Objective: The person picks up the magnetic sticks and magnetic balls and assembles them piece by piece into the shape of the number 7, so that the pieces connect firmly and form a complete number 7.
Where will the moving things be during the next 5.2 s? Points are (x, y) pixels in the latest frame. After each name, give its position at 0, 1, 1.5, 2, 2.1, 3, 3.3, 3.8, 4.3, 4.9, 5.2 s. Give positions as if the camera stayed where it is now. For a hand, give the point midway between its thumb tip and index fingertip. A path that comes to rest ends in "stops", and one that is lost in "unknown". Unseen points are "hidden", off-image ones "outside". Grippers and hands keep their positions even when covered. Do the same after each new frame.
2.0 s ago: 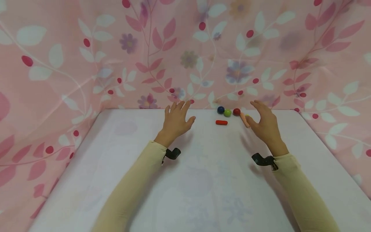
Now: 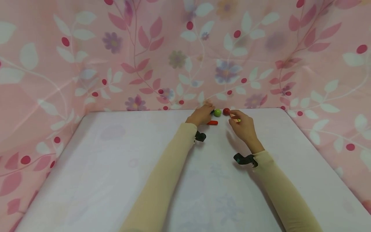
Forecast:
blue magnetic ball: (212, 111) (211, 113) (211, 111) (206, 114) (204, 116) (193, 126) (190, 130) (184, 135) (176, 137) (170, 138) (168, 137)
left hand: (211, 111) (211, 113) (211, 110) (206, 114) (205, 116) (193, 126) (191, 130) (185, 135) (178, 137) (171, 137) (170, 136)
right hand: (229, 115) (221, 115) (220, 114) (217, 116) (216, 118) (207, 126) (204, 130) (199, 135) (195, 138) (187, 139) (183, 138)

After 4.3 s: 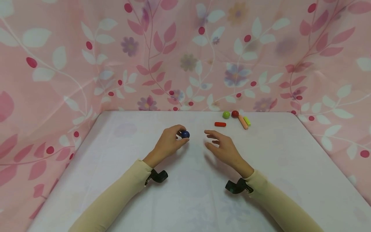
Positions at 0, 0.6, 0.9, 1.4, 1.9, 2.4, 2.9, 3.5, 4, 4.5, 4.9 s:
blue magnetic ball: (185, 135) (179, 136) stops
left hand: (187, 136) (180, 136) (179, 136) (178, 136) stops
right hand: (203, 138) (195, 139) (192, 138) (192, 140) (193, 142) (193, 143) unknown

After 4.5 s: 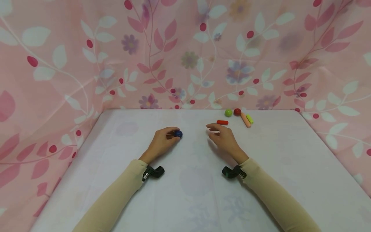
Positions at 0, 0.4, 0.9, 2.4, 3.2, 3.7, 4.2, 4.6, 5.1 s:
red magnetic stick: (223, 122) (223, 122) (223, 122) (223, 124) (224, 125) (223, 124) (220, 125) (216, 125) (211, 126)
right hand: (207, 131) (216, 125) (222, 122) (223, 125) (224, 126) (222, 125) (220, 126) (217, 126) (211, 126)

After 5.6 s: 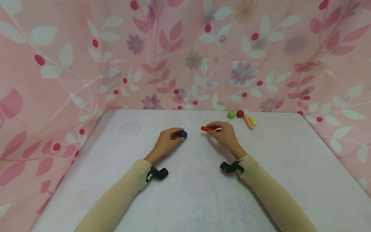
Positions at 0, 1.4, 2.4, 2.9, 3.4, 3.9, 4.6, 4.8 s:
red magnetic stick: (206, 129) (195, 134) stops
right hand: (206, 129) (194, 134) (192, 136) (193, 136) (193, 135) (193, 136) (198, 131) (201, 130)

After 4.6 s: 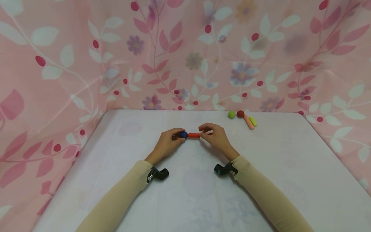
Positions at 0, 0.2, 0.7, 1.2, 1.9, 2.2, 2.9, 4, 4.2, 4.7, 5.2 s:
right hand: (199, 131) (202, 131) (213, 126) (218, 122) (234, 113) (239, 111) (243, 110) (240, 112) (240, 112) (241, 111) (244, 109)

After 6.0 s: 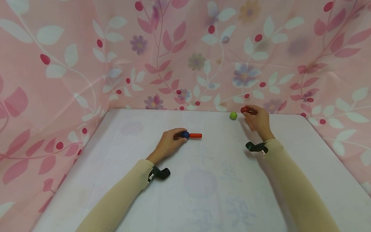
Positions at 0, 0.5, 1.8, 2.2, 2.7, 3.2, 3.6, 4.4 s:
red magnetic ball: (244, 110) (241, 111) (233, 116) (231, 119) (227, 123) (222, 126) (219, 128) (214, 131)
right hand: (244, 109) (241, 110) (233, 116) (232, 119) (228, 123) (222, 126) (219, 128) (214, 132)

